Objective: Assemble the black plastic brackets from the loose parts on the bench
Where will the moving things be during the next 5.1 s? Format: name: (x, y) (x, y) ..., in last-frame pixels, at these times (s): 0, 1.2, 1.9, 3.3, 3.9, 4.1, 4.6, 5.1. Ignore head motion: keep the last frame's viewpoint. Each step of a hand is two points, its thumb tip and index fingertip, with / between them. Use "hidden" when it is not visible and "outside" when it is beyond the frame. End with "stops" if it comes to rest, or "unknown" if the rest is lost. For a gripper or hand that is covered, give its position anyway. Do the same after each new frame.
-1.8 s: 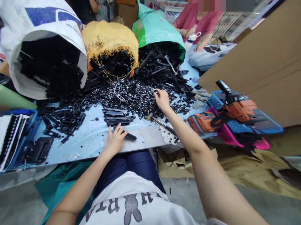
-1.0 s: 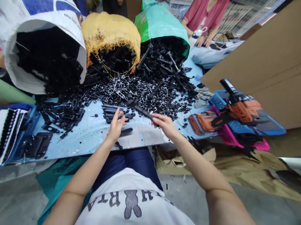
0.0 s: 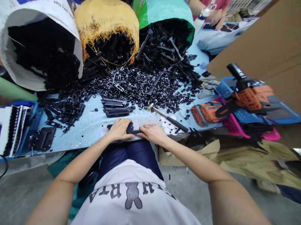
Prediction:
left hand: (136, 137)/(132, 123) (99, 113)/(100, 113) (110, 127)/(110, 125) (68, 159)/(66, 160) (86, 155)/(82, 153) (82, 157)/(80, 155) (89, 149)/(89, 148) (109, 128)/(111, 126)
right hand: (138, 134)/(143, 131) (144, 108)/(142, 108) (138, 111)/(138, 109) (123, 135)/(125, 125) (122, 138)/(122, 130) (122, 137)/(122, 129) (121, 138)/(122, 130) (134, 115)/(135, 112)

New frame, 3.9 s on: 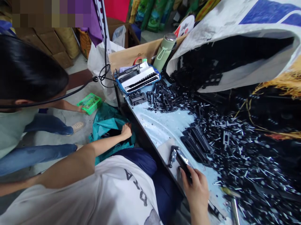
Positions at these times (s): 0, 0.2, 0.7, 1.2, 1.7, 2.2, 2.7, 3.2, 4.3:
black plastic bracket body: (183, 162) (183, 162) (183, 161) (186, 161) (188, 160) (188, 162) (187, 159) (185, 160) (191, 208)
long black plastic bracket arm: (195, 182) (195, 182) (195, 182) (195, 182) (195, 182) (195, 182) (195, 182) (198, 182) outside
left hand: (133, 130)/(132, 125) (131, 128)/(131, 125) (152, 139)/(152, 137) (182, 150)/(184, 150) (183, 151)/(186, 150) (183, 152)/(187, 150) (185, 157)/(190, 153) (191, 175)/(197, 167) (205, 209)/(216, 206)
right hand: (182, 171)/(188, 165) (182, 170)/(188, 165) (182, 171)/(188, 165) (221, 178)/(221, 175) (217, 172)/(217, 167) (212, 183)/(210, 182) (203, 174)/(210, 179) (197, 182)/(209, 176) (240, 214)/(217, 181)

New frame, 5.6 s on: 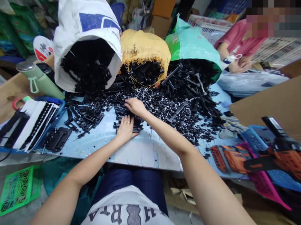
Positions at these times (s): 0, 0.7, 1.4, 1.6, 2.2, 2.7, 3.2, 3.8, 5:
black plastic bracket body: (123, 101) (132, 97) (138, 141) (140, 149) (138, 145) (136, 155) (140, 154) (145, 154) (132, 146)
short black plastic link: hidden hidden (122, 145) (124, 145) (129, 145) hidden hidden hidden hidden
long black plastic bracket arm: (177, 112) (177, 112) (177, 112) (177, 112) (177, 112) (177, 112) (177, 112) (177, 112) (156, 157)
left hand: (139, 133)/(133, 117) (96, 107)/(93, 106) (129, 147)/(125, 138) (132, 150)/(133, 141) (127, 148)/(130, 139) (131, 153)/(132, 140) (130, 153)/(129, 144) (141, 153)/(146, 149) (148, 157)/(146, 145)
right hand: (126, 103)/(126, 101) (141, 102)/(141, 98) (135, 148)/(135, 137) (137, 141)/(137, 133) (135, 152)/(133, 139) (135, 152)/(136, 141) (132, 148)/(136, 139) (154, 138)/(152, 134) (155, 158)/(160, 154)

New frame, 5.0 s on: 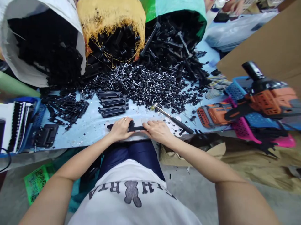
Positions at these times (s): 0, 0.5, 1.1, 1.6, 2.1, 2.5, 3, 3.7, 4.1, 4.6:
black plastic bracket body: (120, 126) (129, 126) (125, 125) (125, 125) (126, 125) (129, 124) (132, 157) (114, 122) stops
long black plastic bracket arm: (140, 129) (141, 131) (141, 131) (141, 131) (136, 129) (138, 127) (139, 160) (115, 124) stops
black plastic bracket body: hidden hidden hidden hidden hidden hidden hidden (102, 62) (127, 76) (140, 125)
short black plastic link: hidden hidden hidden hidden hidden hidden hidden (77, 105) (85, 106) (127, 129)
left hand: (135, 132)/(132, 122) (140, 111)/(138, 107) (113, 121)/(110, 118) (115, 129)/(116, 124) (131, 132)/(130, 122) (132, 129)/(126, 124) (124, 147)/(127, 134) (89, 110)/(87, 108) (88, 111)/(86, 108) (126, 132)/(124, 129)
right hand: (141, 131)/(146, 127) (146, 116)/(150, 117) (148, 114)/(148, 111) (137, 123)/(136, 120) (137, 131)/(134, 123) (139, 131)/(148, 126) (128, 133)/(119, 127) (106, 71)/(107, 68) (134, 80)/(134, 79) (140, 128)/(139, 118)

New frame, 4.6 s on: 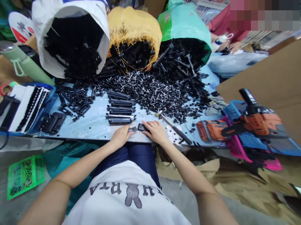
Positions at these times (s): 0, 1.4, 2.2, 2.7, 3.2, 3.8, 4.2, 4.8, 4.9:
black plastic bracket body: (145, 128) (140, 130) (138, 134) (136, 133) (132, 130) (128, 129) (127, 129) (125, 132) (125, 132)
long black plastic bracket arm: hidden hidden hidden hidden (183, 98) (178, 101) (148, 141) (146, 136) (146, 137)
long black plastic bracket arm: hidden hidden hidden (195, 89) (163, 118) stops
left hand: (131, 132)/(130, 129) (132, 128)/(129, 120) (140, 133)/(144, 128) (140, 133)/(144, 128) (136, 133)/(139, 127) (134, 133)/(136, 127) (137, 133)/(139, 129) (141, 140)/(138, 131) (141, 141)/(138, 132)
right hand: (145, 131)/(145, 122) (145, 120)/(145, 111) unknown

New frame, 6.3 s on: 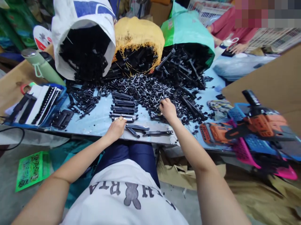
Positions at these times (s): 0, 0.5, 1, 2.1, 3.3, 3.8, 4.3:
black plastic bracket body: (137, 128) (135, 129) (139, 128) (136, 129) (120, 129) stops
long black plastic bracket arm: (157, 133) (157, 133) (157, 133) (150, 132) (121, 131) stops
orange and black cordless impact wrench: (245, 128) (245, 128) (245, 128) (245, 128) (245, 128) (242, 127) (198, 100)
left hand: (125, 123)/(128, 122) (104, 122)/(101, 120) (123, 129)/(124, 126) (145, 136)/(144, 126) (136, 109)/(125, 103) (137, 104)/(129, 97) (138, 106)/(131, 98)

